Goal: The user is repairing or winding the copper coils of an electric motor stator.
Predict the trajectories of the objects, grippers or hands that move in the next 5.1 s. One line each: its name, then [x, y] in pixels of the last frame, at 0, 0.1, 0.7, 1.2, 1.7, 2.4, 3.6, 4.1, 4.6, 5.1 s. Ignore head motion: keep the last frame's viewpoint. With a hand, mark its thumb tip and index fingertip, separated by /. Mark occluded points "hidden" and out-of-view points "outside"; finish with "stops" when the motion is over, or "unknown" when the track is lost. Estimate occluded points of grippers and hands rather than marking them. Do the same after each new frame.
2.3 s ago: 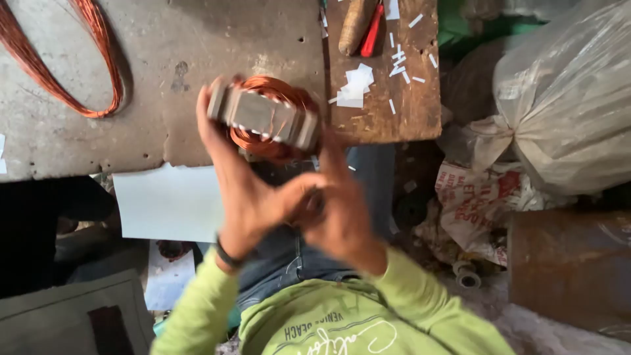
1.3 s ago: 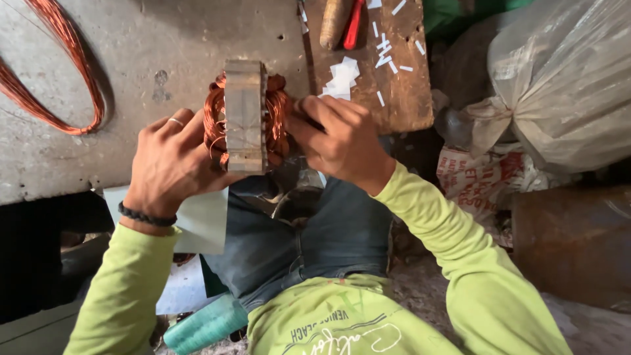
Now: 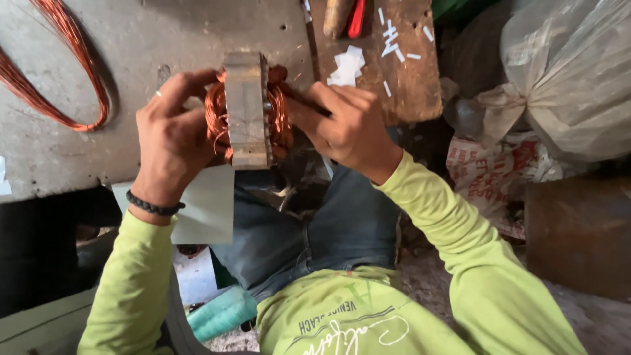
left hand: [229, 119]/[228, 105] [232, 121]/[232, 106] [267, 128]/[265, 103] [255, 108]/[263, 92] [251, 127]/[263, 104] [247, 114]/[242, 92] [238, 125]/[237, 106] [241, 138]/[224, 102] [241, 126]/[239, 99] [250, 135]/[237, 94]
right hand: [296, 116]/[277, 101] [298, 116]/[282, 100] [326, 126]/[307, 109] [316, 130]/[293, 123] [321, 130]/[292, 113] [293, 115]/[298, 105] [298, 122]/[291, 113] [297, 116]/[286, 108] [307, 118]/[289, 105] [309, 120]/[295, 105]

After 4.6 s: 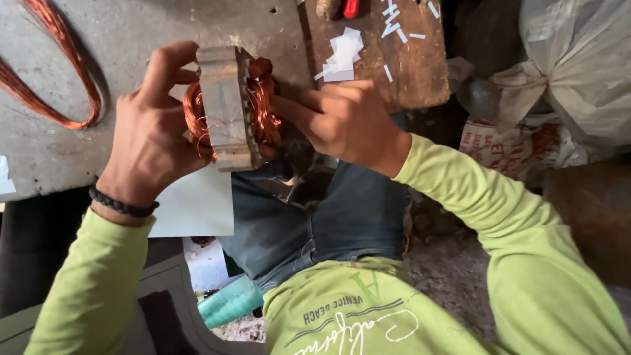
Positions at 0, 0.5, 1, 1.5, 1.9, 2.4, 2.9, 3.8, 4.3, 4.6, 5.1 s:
motor stator with copper coils: [228, 108] [232, 110] [238, 114] [248, 113] [244, 115] [243, 115] [230, 117] [229, 118] [234, 115] [235, 113] [231, 110]
red-handled screwdriver: [352, 8] [352, 8] [352, 8] [352, 8] [352, 8] [352, 8] [352, 8] [352, 8] [352, 8] [343, 10] [398, 22]
left hand: [228, 125]/[223, 97] [239, 133]/[222, 91] [231, 140]/[225, 100] [227, 131]/[227, 109] [229, 129]/[227, 100] [231, 121]/[223, 105] [221, 138]/[217, 116] [223, 134]/[218, 110] [213, 150]/[217, 124] [231, 165]/[221, 112] [205, 149]/[223, 81]
right hand: [298, 113]/[276, 101] [299, 116]/[283, 100] [281, 125]/[275, 106] [287, 120]/[282, 106] [284, 121]/[281, 107] [282, 124]/[280, 112] [282, 120]/[267, 108] [280, 125]/[274, 112] [281, 119]/[271, 105] [337, 17]/outside [393, 54]/[409, 34]

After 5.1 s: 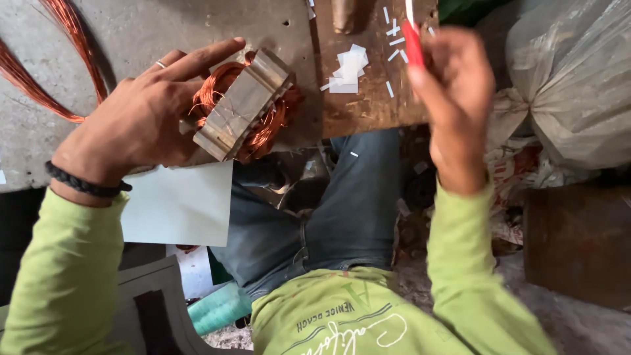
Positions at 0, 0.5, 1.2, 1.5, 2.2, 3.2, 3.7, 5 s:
red-handled screwdriver: [411, 35] [335, 140] [328, 149] [325, 152] [304, 148] [317, 145] [324, 143] [389, 62]
left hand: [215, 142]/[240, 77] [230, 85]/[236, 71] [232, 78]/[235, 70] [234, 97]/[245, 73] [233, 95]/[238, 78] [202, 104]/[231, 65] [263, 177]/[238, 91] [261, 163]/[240, 105]
right hand: [404, 64]/[421, 47] [326, 143]/[313, 116] [311, 148]/[289, 127] [335, 165]/[306, 135] [305, 161]/[289, 142] [303, 142]/[289, 117] [339, 158]/[318, 134] [290, 128]/[283, 110]

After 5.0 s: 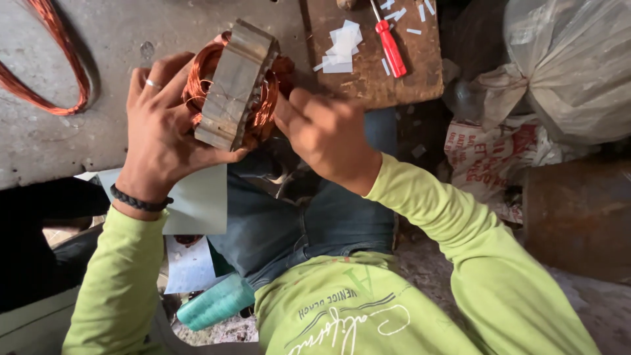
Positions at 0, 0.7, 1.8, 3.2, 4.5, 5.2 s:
left hand: [251, 150]/[226, 89] [250, 156]/[218, 102] [248, 152]/[223, 107] [244, 148]/[225, 92] [221, 91]/[195, 27] [223, 89]/[204, 29]
right hand: [279, 112]/[270, 92] [358, 252]/[338, 245] [275, 115]/[276, 104] [280, 114]/[274, 99] [267, 106]/[267, 93] [274, 105]/[277, 91]

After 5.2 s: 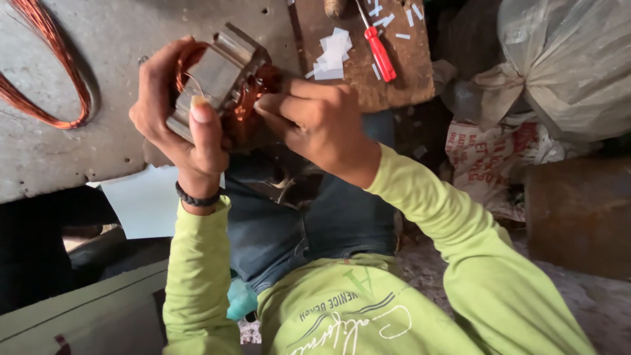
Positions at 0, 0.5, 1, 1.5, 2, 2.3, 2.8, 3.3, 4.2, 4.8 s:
motor stator with copper coils: [219, 86] [217, 87] [219, 89] [235, 73] [216, 58] [206, 70] [221, 71] [225, 73] [182, 103] [209, 105]
left hand: [202, 99]/[185, 42] [198, 100]/[185, 41] [202, 107]/[183, 47] [235, 47]/[205, 2] [219, 16]/[207, 1] outside [216, 43]/[199, 9] [228, 54]/[216, 13] [153, 55]/[172, 52] [213, 63]/[216, 57]
right hand: [260, 112]/[262, 99] [255, 113]/[254, 100] [283, 126]/[258, 111] [260, 139]/[242, 127] [263, 123]/[248, 102] [252, 103]/[227, 103] [272, 104]/[239, 110] [287, 116]/[256, 122] [265, 148]/[248, 132] [256, 138]/[235, 136]

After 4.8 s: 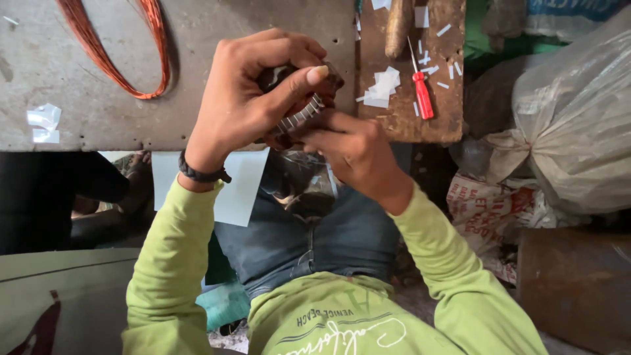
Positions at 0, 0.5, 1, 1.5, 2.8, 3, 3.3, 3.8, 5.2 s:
motor stator with copper coils: [296, 104] [296, 102] [290, 101] [293, 102] [293, 78] [296, 84] [295, 109] [304, 82] [289, 90]
red-handled screwdriver: [419, 83] [419, 83] [419, 83] [419, 83] [419, 83] [419, 83] [419, 83] [419, 83] [333, 158]
left hand: [322, 71]/[320, 67] [323, 65]/[318, 61] [304, 62]/[299, 60] [307, 68]/[306, 62] [336, 157]/[284, 101] [333, 151]/[286, 126] [266, 146]/[261, 114] [306, 85]/[265, 15] [300, 104]/[268, 34]
right hand: [318, 141]/[302, 135] [304, 138]/[295, 130] [313, 136]/[315, 128] [329, 153]/[348, 113] [305, 136]/[316, 91] [316, 140]/[325, 103] [315, 173]/[324, 126] [429, 84]/[460, 61] [324, 165]/[319, 138]

